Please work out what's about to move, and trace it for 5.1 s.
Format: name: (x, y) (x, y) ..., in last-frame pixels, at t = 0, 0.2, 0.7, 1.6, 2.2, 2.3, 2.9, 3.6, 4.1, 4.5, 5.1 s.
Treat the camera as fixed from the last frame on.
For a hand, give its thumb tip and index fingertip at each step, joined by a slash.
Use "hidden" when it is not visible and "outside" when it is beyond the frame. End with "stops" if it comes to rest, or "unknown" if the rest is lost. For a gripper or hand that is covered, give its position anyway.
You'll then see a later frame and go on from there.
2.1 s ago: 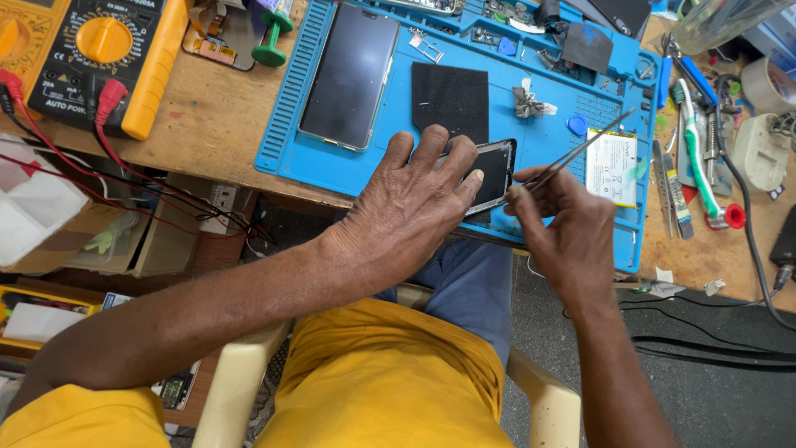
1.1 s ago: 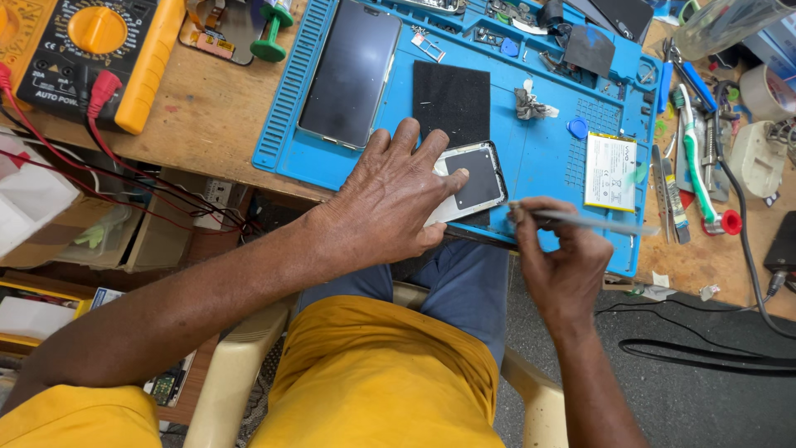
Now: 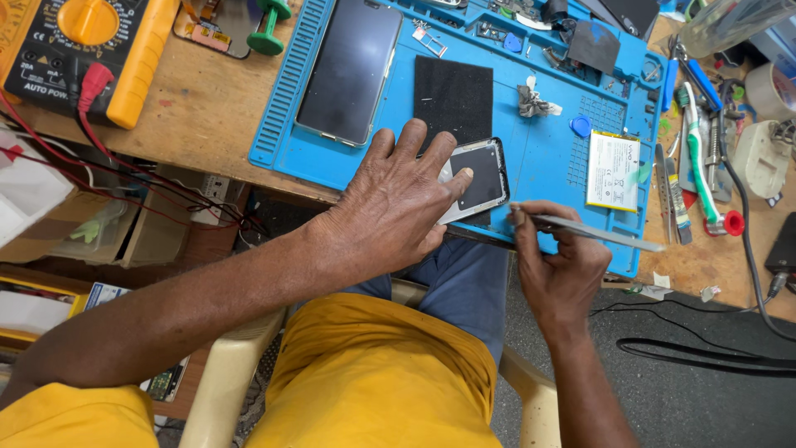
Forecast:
silver and black phone frame: (460, 187) (460, 185) (453, 196) (485, 215) (481, 213) (480, 212) (477, 212) stops
thin metal scraping tool: (585, 230) (587, 225) (595, 229) (559, 249) (547, 238) (546, 237) (539, 237) (534, 236) (537, 246) (544, 280) (537, 235)
left hand: (429, 224)/(456, 169) (428, 225)/(458, 170) (452, 257)/(467, 164) (484, 261)/(474, 178) (482, 256)/(472, 174) (481, 256)/(472, 174) (480, 257)/(470, 176) stops
right hand: (521, 210)/(528, 198) (523, 209)/(528, 198) (561, 207)/(567, 208) (519, 204)/(523, 183) (509, 195)/(513, 176) (507, 195)/(511, 176) (503, 194)/(507, 175) (498, 192)/(501, 172) (500, 197)/(504, 178) (508, 224)/(513, 207) (498, 193)/(504, 177)

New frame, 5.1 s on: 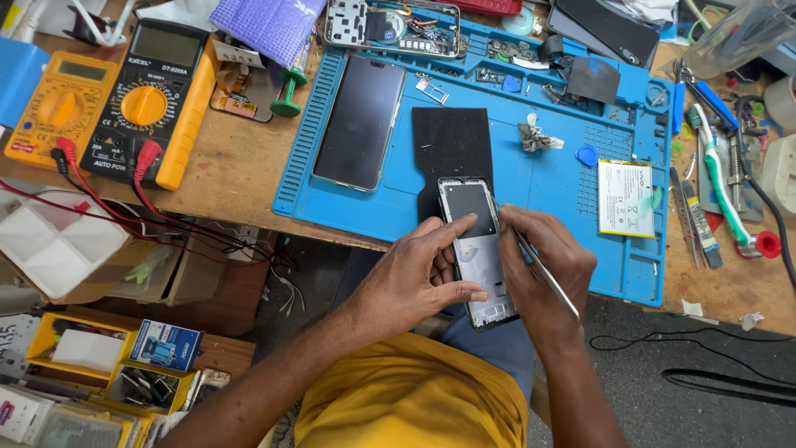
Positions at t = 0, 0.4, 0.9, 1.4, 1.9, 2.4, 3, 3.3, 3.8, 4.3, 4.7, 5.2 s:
thin metal scraping tool: (545, 270) (551, 310) (557, 338) (552, 341) (556, 332) (559, 326) (566, 326) (568, 318) (573, 328) (560, 260) (554, 249) (555, 226)
right hand: (504, 230)/(507, 215) (516, 263)/(520, 249) (520, 286)/(525, 271) (515, 284)/(523, 270) (521, 284)/(527, 270) (520, 276)/(529, 262) (525, 262)/(529, 253) (529, 265)/(535, 256) (527, 262)/(535, 253) (509, 218)/(513, 210) (504, 201)/(509, 193) (505, 188)/(509, 178)

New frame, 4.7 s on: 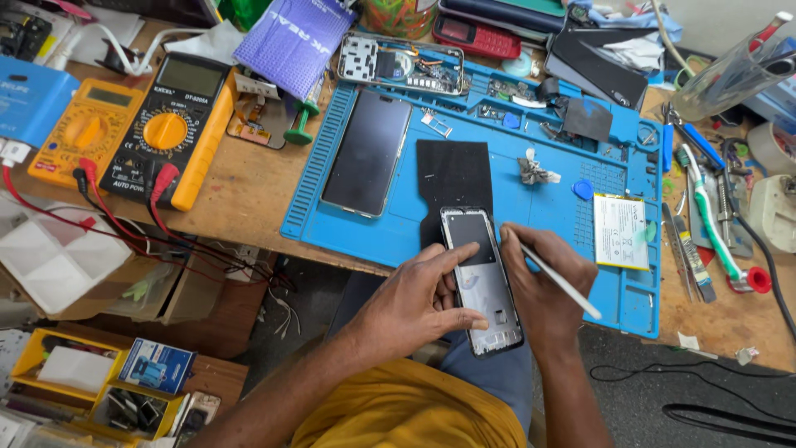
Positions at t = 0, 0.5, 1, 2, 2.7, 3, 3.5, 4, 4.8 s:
silver and black phone frame: (481, 281) (481, 282) (480, 280) (469, 276) (466, 274) (465, 280) (464, 283) (462, 281) (460, 261)
thin metal scraping tool: (555, 276) (555, 254) (543, 257) (555, 192) (555, 192) (555, 192) (555, 192) (555, 192) (561, 215)
crumpled dirty tissue: (536, 171) (536, 171) (536, 171) (520, 213) (475, 206) (471, 209) (471, 211) (498, 211) (557, 194)
left hand: (484, 330)/(476, 246) (484, 327)/(476, 244) (480, 325)/(474, 245) (456, 303)/(459, 241) (456, 298)/(461, 239) (456, 302)/(462, 240) (454, 305)/(459, 245) (452, 304)/(457, 241) (443, 249)/(472, 211)
right hand: (506, 229)/(510, 221) (507, 216)/(510, 208) (497, 218)/(500, 210) (522, 221)/(530, 212) (483, 206)/(476, 201) (478, 211)/(476, 204) (485, 209)/(482, 207) (497, 215)/(503, 206) (559, 252)/(569, 227)

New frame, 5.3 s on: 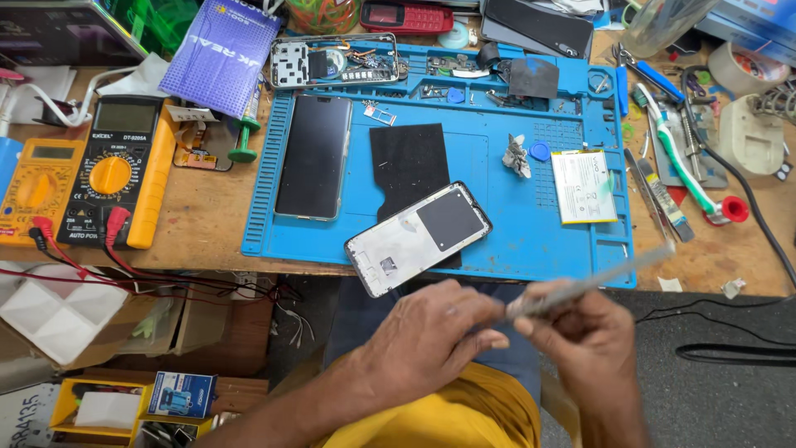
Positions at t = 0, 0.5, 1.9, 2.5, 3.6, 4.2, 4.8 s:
silver and black phone frame: (418, 239) (435, 230) (411, 244) stops
thin metal scraping tool: (588, 281) (594, 254) (551, 259) (549, 256) stops
left hand: (502, 341)/(490, 321) (452, 269)/(464, 210) (438, 274)/(462, 231) (437, 272)/(461, 231) stops
right hand: (525, 323)/(533, 291) (534, 233)/(541, 216) (499, 245)/(502, 235) stops

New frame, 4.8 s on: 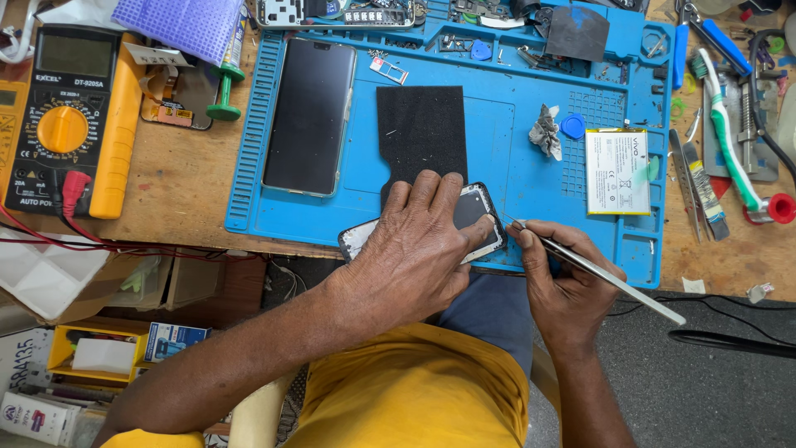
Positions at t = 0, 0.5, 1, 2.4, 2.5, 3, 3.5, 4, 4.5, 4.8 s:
thin metal scraping tool: (597, 271) (595, 272) (582, 232) (607, 235) (606, 235) (606, 247) (605, 247) (603, 256) (601, 252) (597, 257)

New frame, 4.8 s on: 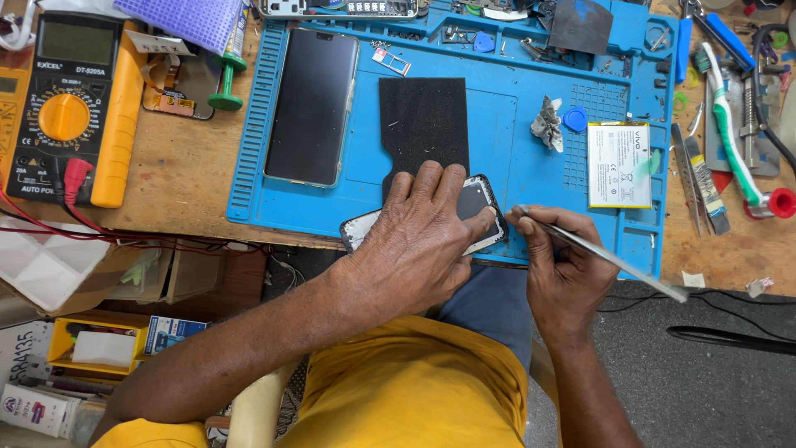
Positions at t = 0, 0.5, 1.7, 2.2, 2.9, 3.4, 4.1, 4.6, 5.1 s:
thin metal scraping tool: (597, 251) (598, 244) (583, 263) (551, 283) (559, 277) (557, 279) (561, 276) stops
right hand: (525, 221)/(535, 212) (524, 220)/(533, 210) (516, 221)/(525, 211) (503, 229)/(516, 225) (508, 225)/(521, 221) stops

